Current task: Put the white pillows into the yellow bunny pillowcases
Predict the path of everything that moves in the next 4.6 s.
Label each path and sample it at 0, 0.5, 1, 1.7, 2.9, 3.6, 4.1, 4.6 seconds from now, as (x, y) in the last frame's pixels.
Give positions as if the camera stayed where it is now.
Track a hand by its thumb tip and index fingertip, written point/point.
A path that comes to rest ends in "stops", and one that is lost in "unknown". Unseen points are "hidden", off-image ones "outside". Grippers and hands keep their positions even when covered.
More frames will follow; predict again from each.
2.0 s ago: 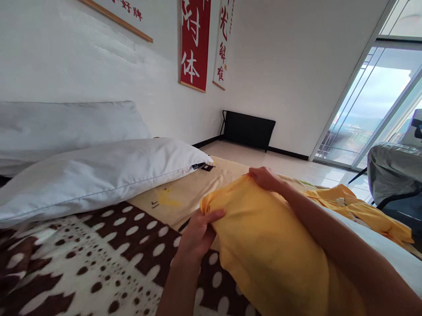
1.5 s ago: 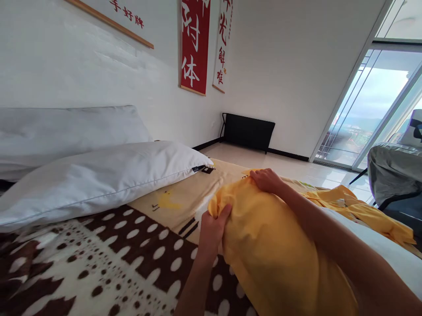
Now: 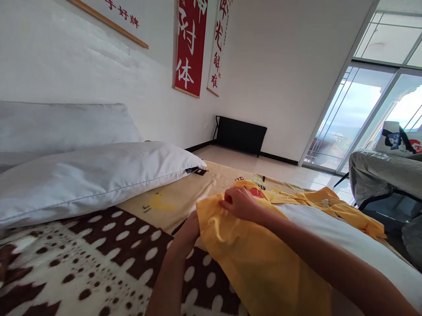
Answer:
yellow bunny pillowcase: (257, 253) (258, 254) (258, 254) (257, 253) (256, 252) (256, 252) (254, 251) (246, 251)
left hand: (218, 216)/(218, 212) (219, 206)/(217, 212) (217, 206)/(215, 210) (219, 205)/(214, 209) (219, 203)/(216, 207) (215, 207)/(212, 207) (206, 212)/(204, 210) (201, 206)/(205, 206)
right hand: (224, 203)/(227, 205) (222, 220)/(222, 215) (221, 215)/(222, 215) (222, 203)/(221, 208) (223, 207)/(222, 211) (221, 199)/(225, 205) (215, 201)/(218, 205) (223, 186)/(219, 186)

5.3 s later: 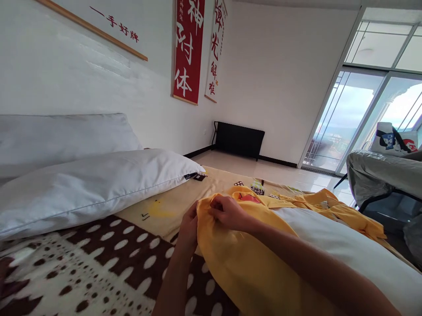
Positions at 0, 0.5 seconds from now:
right hand: (210, 213)/(213, 212) (215, 206)/(216, 208)

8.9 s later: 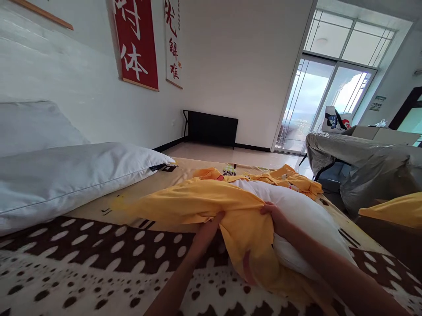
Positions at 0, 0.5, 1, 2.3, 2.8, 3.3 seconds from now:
yellow bunny pillowcase: (228, 215) (209, 208) (210, 203) (214, 205) (212, 207) (204, 181)
white pillow: (300, 224) (282, 239) (272, 222) (287, 227) (286, 228) (288, 215)
left hand: (223, 211)/(221, 214) (187, 195)/(190, 203) (204, 206)/(196, 224) unknown

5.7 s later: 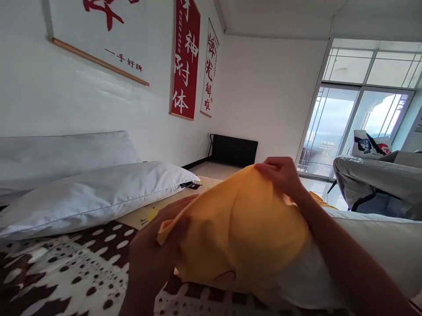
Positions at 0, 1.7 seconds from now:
right hand: (255, 168)/(265, 179) (315, 182)/(322, 188)

